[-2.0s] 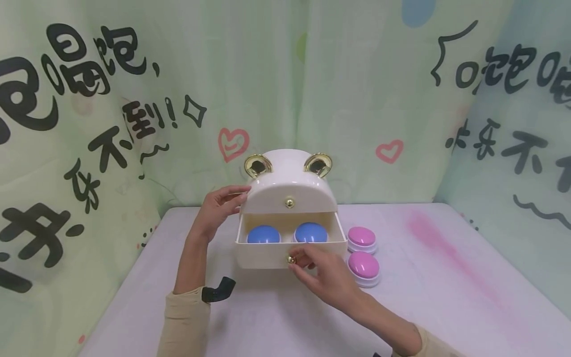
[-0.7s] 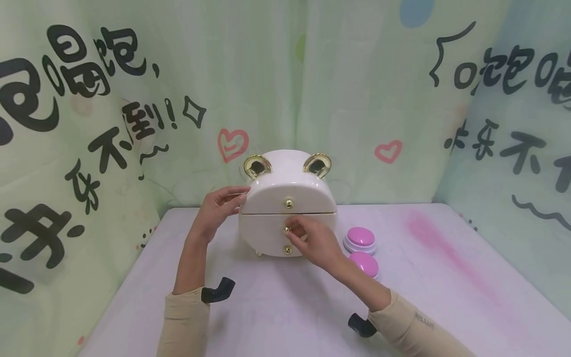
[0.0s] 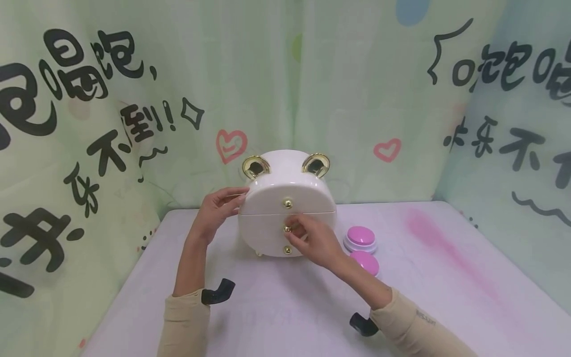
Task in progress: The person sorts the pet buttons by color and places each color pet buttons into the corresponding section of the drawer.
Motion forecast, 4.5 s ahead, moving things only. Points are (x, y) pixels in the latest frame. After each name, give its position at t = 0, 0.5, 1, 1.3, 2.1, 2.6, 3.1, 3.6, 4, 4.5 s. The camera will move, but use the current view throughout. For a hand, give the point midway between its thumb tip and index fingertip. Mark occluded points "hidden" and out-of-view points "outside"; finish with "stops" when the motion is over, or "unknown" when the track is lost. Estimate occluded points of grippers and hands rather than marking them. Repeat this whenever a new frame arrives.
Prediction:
right hand: (293, 230) (296, 246) (295, 252) (293, 252) (294, 251) (293, 251) (294, 254) (294, 249) (295, 244) (294, 235)

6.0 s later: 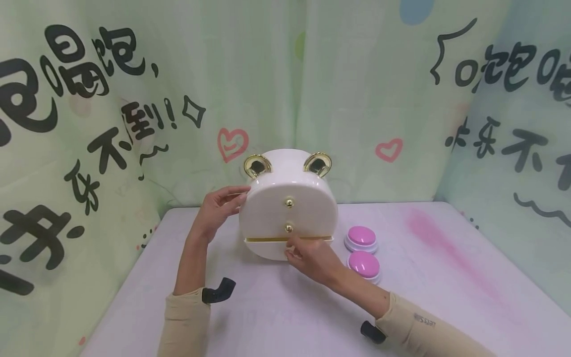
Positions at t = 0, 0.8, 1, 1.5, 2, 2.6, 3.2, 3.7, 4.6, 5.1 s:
white curved drawer with gold knob: (289, 250) (289, 250) (289, 250) (289, 250) (289, 253) (289, 263) (289, 268) stops
right hand: (295, 249) (296, 255) (297, 258) (296, 254) (296, 259) (298, 272) (298, 280) (300, 278) (354, 247) (362, 262)

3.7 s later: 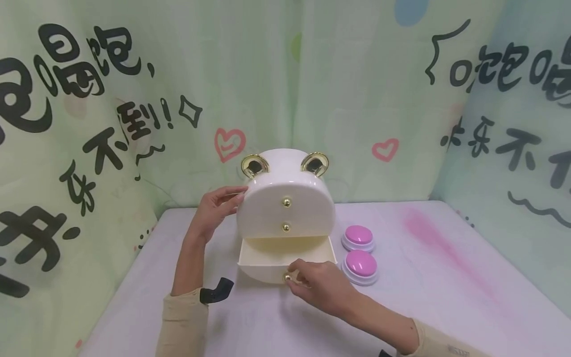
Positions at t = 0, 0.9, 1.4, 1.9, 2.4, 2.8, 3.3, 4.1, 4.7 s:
pink pet button: (360, 267) (360, 267) (360, 267) (360, 266) (359, 266) (361, 266) (365, 265) (351, 254) (317, 259)
right hand: (298, 277) (351, 246) (359, 261) (362, 266) (361, 265) (362, 265) (368, 260) (357, 253) (322, 261)

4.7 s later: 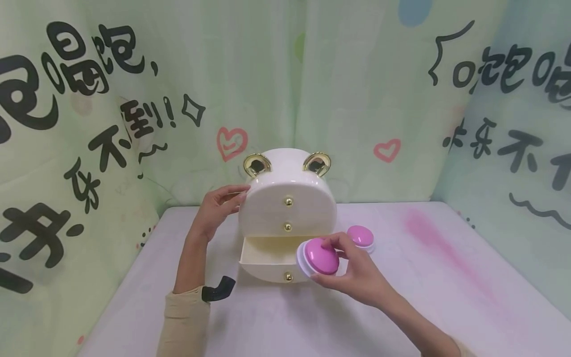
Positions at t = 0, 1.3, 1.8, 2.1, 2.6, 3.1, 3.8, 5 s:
pink pet button: (319, 258) (279, 255) (272, 251) (270, 251) (267, 252) (284, 254) stops
right hand: (324, 260) (282, 253) (274, 249) (271, 248) (270, 247) (279, 242) (292, 247) (341, 235)

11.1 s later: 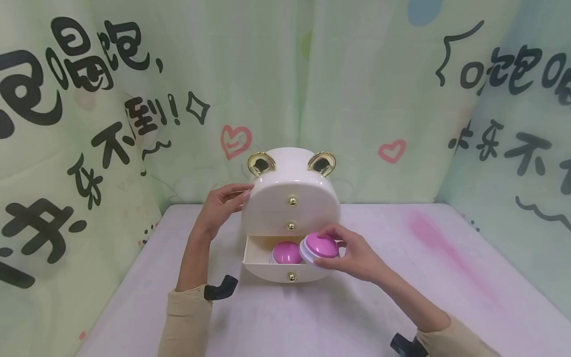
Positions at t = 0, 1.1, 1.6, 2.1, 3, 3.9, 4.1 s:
pink pet button: (319, 249) (303, 251) stops
right hand: (323, 248) (324, 249) (319, 253) (312, 252) (320, 254) (301, 282) (299, 281)

